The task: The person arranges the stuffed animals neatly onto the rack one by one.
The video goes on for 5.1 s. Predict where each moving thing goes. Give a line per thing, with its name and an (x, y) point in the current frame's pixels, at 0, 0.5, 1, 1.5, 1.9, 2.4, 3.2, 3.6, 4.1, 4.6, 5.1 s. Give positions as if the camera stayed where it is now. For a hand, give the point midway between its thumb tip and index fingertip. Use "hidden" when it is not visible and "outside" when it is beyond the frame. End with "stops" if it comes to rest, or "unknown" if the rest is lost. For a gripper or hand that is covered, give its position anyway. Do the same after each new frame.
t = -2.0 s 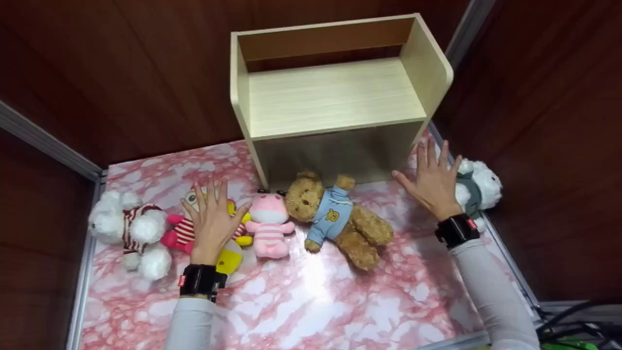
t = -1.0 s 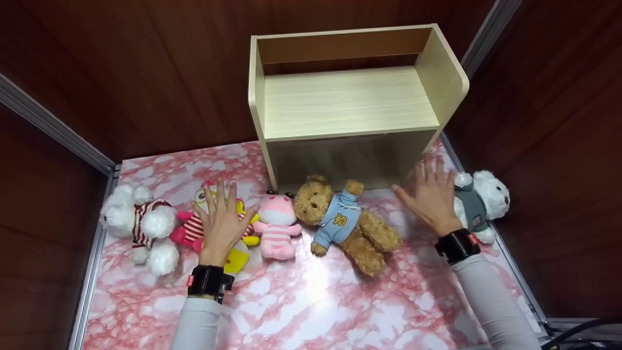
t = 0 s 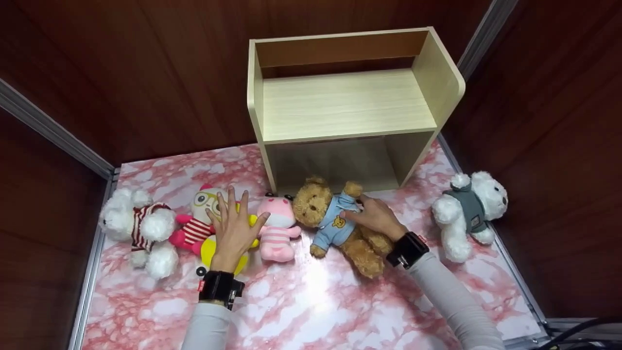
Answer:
brown teddy bear in blue shirt: (341, 222) (342, 222) (342, 222) (341, 218) (339, 212) (332, 212) (332, 209) (349, 198) (366, 171) (368, 157) (366, 154)
left hand: (262, 199) (268, 201) (272, 204) (278, 207) (290, 207) (311, 206) (315, 201) (299, 204) (289, 209) (287, 213) (288, 215)
right hand: (353, 204) (350, 210) (352, 210) (356, 207) (353, 204) (347, 202) (344, 201) (360, 189) (383, 166) (385, 153) (382, 151)

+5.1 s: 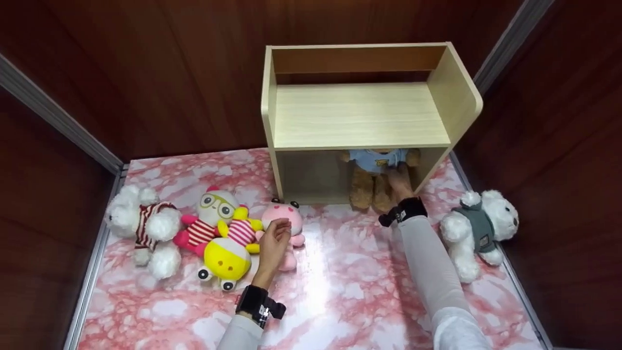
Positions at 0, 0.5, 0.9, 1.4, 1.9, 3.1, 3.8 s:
right hand: (391, 163) (389, 158) (384, 161) (399, 170) (419, 182) (475, 191) (465, 198)

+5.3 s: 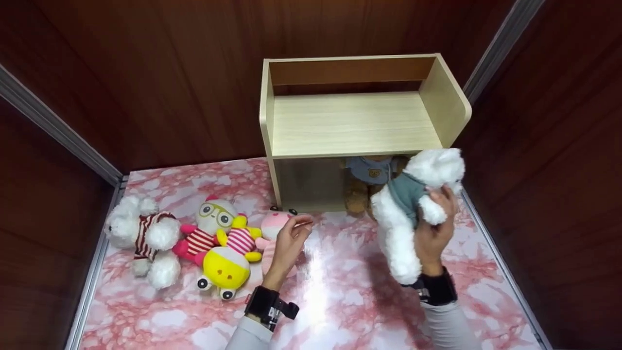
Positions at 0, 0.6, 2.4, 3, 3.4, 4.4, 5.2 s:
white teddy bear in green shirt: (410, 201) (368, 206) (316, 219) (321, 216) (326, 215) (319, 221) (328, 206)
left hand: (316, 219) (336, 203) unknown
right hand: (429, 198) (388, 203) (352, 202) (344, 201) (349, 201) (335, 220) (343, 207)

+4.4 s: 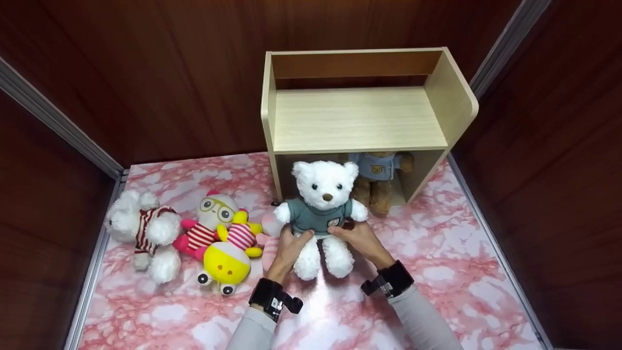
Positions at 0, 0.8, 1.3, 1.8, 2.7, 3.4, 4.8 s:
white teddy bear in green shirt: (321, 218) (330, 203) (334, 180) (332, 170) stops
left hand: (314, 222) (309, 216) (306, 223) (310, 228) (309, 231) (309, 231) (298, 217)
right hand: (336, 216) (345, 203) (349, 183) (347, 173) (346, 169) (347, 184) (359, 196)

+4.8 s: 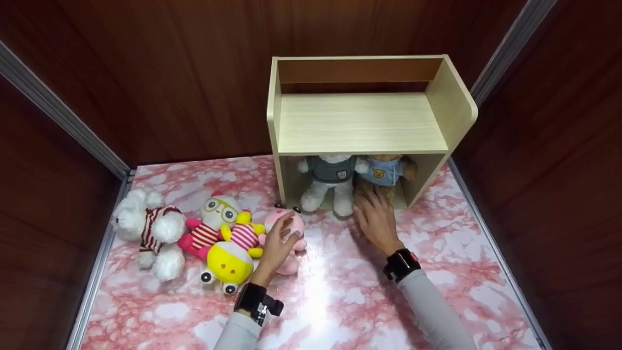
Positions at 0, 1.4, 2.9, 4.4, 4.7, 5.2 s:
white teddy bear in red-striped sweater: (155, 229) (156, 223) (148, 220) (214, 164) (237, 168) (278, 175)
left hand: (301, 218) (171, 204) (159, 230) (233, 210) (251, 211) (283, 221)
right hand: (361, 199) (373, 201) (375, 201) (348, 197) (333, 194) (324, 165)

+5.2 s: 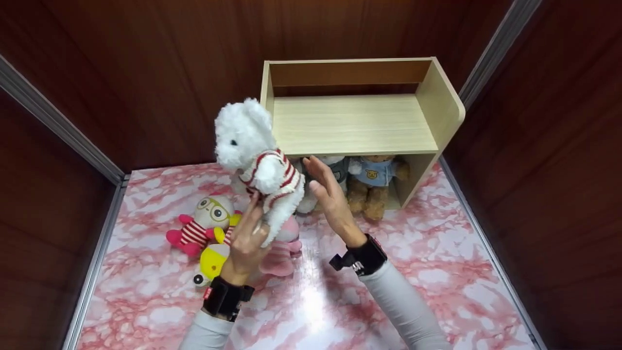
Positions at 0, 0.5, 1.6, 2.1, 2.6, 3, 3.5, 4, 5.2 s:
white teddy bear in green shirt: (331, 171) (331, 171) (331, 171) (331, 171) (331, 171) (328, 170) (330, 169) (350, 171) (348, 169)
white teddy bear in red-striped sweater: (270, 176) (289, 183) (329, 190) (328, 201) (294, 215) (276, 217) (278, 219) (310, 213) (308, 173)
left hand: (277, 221) (293, 241) (301, 214) (317, 202) (299, 215) (283, 216) (286, 218) (309, 208) (306, 172)
right hand: (316, 166) (310, 166) (352, 165) unknown

